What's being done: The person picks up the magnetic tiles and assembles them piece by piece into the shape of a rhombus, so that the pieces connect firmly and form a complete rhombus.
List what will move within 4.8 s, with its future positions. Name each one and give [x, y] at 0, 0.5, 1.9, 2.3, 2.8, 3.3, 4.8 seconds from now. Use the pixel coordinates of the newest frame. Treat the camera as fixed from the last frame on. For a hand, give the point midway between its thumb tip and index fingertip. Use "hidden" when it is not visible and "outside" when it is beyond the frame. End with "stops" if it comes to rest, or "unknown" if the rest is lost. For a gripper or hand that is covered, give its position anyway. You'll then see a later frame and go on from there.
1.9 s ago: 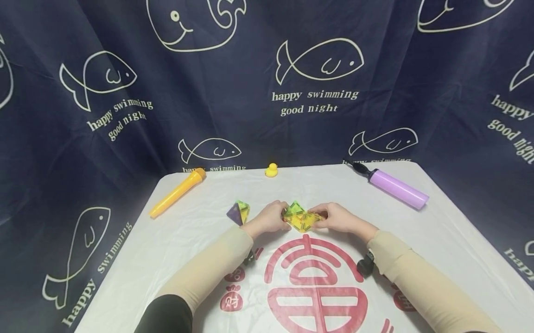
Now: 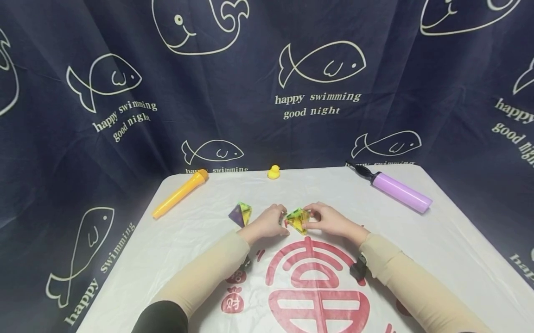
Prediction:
yellow-green magnetic tile cluster: [298, 219] [298, 220] [310, 215] [313, 214] [312, 214] [310, 214] [303, 214]
purple, green and yellow magnetic tile cluster: [241, 215] [241, 215] [245, 214] [265, 214] [280, 215] [286, 214] [288, 214]
left hand: [293, 225] [264, 249] [254, 215] [271, 215] [285, 214] [292, 213] [295, 214]
right hand: [308, 219] [309, 221] [315, 219] [317, 217] [319, 215] [317, 214] [312, 206]

